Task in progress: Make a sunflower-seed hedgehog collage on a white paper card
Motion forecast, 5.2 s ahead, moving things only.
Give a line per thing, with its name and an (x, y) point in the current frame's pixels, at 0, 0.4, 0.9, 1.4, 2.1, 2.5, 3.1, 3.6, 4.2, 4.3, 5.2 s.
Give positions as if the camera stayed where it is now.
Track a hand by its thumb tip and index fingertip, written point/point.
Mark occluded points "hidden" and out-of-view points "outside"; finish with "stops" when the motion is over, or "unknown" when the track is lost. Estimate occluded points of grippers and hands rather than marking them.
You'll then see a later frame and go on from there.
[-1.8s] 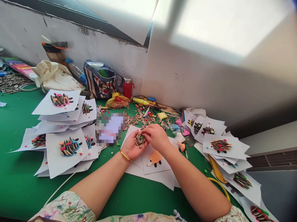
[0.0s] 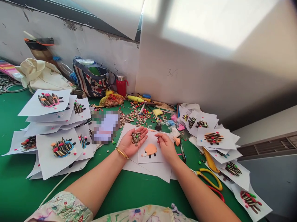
striped sunflower seed: (155, 136) (157, 142) (148, 151) (147, 152) (148, 152) (147, 152) (147, 152) hidden hidden hidden hidden
striped sunflower seed: hidden hidden hidden hidden hidden hidden (146, 132) (147, 148) (148, 150) (148, 150) hidden
right hand: (160, 137)/(156, 135) (159, 141)/(158, 141) (152, 150)/(149, 150) (150, 150)/(147, 151) (152, 149)/(148, 148) (147, 143)/(144, 143) (149, 134)/(144, 135) (151, 148)/(148, 150) (149, 151)/(148, 152) (149, 152)/(148, 152) (141, 138)/(136, 136)

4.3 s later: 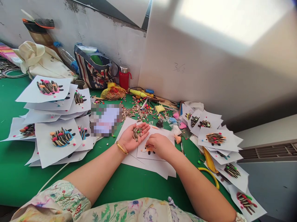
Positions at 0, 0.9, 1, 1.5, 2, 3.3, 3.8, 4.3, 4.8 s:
striped sunflower seed: hidden hidden (141, 129) (148, 142) (148, 143) hidden hidden hidden hidden
striped sunflower seed: hidden hidden hidden hidden hidden (141, 130) (151, 149) (149, 148) (148, 148)
right hand: (149, 147)/(148, 148) (141, 133)/(136, 131) (146, 132)/(140, 131) (152, 141)/(149, 144) (151, 142)/(150, 146) (145, 132)/(140, 131) (154, 149)/(152, 150) (151, 149)/(148, 150) (151, 149)/(149, 151)

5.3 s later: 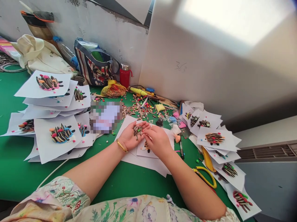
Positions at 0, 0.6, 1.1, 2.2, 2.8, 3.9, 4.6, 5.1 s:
striped sunflower seed: hidden (146, 122) (150, 140) (149, 141) hidden hidden hidden hidden
striped sunflower seed: hidden hidden hidden hidden (143, 126) (150, 142) hidden hidden
right hand: (146, 135)/(143, 135) (149, 123)/(145, 124) (154, 139)/(150, 139) (152, 139)/(148, 140) (147, 129)/(141, 127) (153, 142)/(150, 142) (150, 135)/(147, 134) (147, 128)/(142, 127)

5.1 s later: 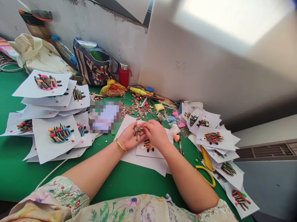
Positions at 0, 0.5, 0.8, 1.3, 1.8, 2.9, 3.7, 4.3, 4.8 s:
striped sunflower seed: hidden (141, 129) (152, 135) (151, 143) (149, 143) hidden hidden hidden hidden
striped sunflower seed: hidden hidden hidden hidden hidden hidden (156, 136) (152, 144) (150, 144)
right hand: (146, 128)/(142, 127) (147, 130)/(143, 131) (155, 137)/(152, 136) (154, 143)/(151, 144) (152, 143)/(149, 144) (149, 137)/(150, 139) (161, 137)/(156, 136) (156, 145)/(153, 145) (152, 145)/(149, 146)

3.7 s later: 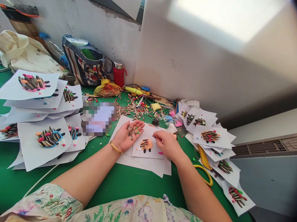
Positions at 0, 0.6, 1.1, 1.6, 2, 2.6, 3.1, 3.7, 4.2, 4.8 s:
striped sunflower seed: (153, 136) (149, 145) (146, 145) hidden hidden hidden hidden hidden hidden hidden
striped sunflower seed: hidden hidden hidden hidden hidden hidden hidden (135, 131) (143, 140) (142, 140)
left hand: (131, 122)/(138, 120) (131, 122)/(138, 120) (131, 122)/(138, 121) (131, 122)/(138, 120) (133, 123)/(138, 120) (126, 120)/(138, 121) stops
right hand: (158, 138)/(153, 136) (152, 146)/(149, 146) (148, 146)/(146, 147) (151, 144)/(148, 143) (150, 129)/(147, 131) (140, 121)/(137, 122) (133, 126)/(129, 127) (138, 131)/(134, 133) (146, 138)/(145, 141) (144, 138)/(145, 143)

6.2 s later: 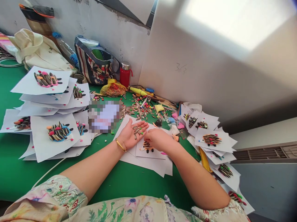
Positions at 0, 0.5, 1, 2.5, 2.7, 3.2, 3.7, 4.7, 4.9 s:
striped sunflower seed: hidden hidden hidden hidden (140, 133) (152, 141) (151, 148) stops

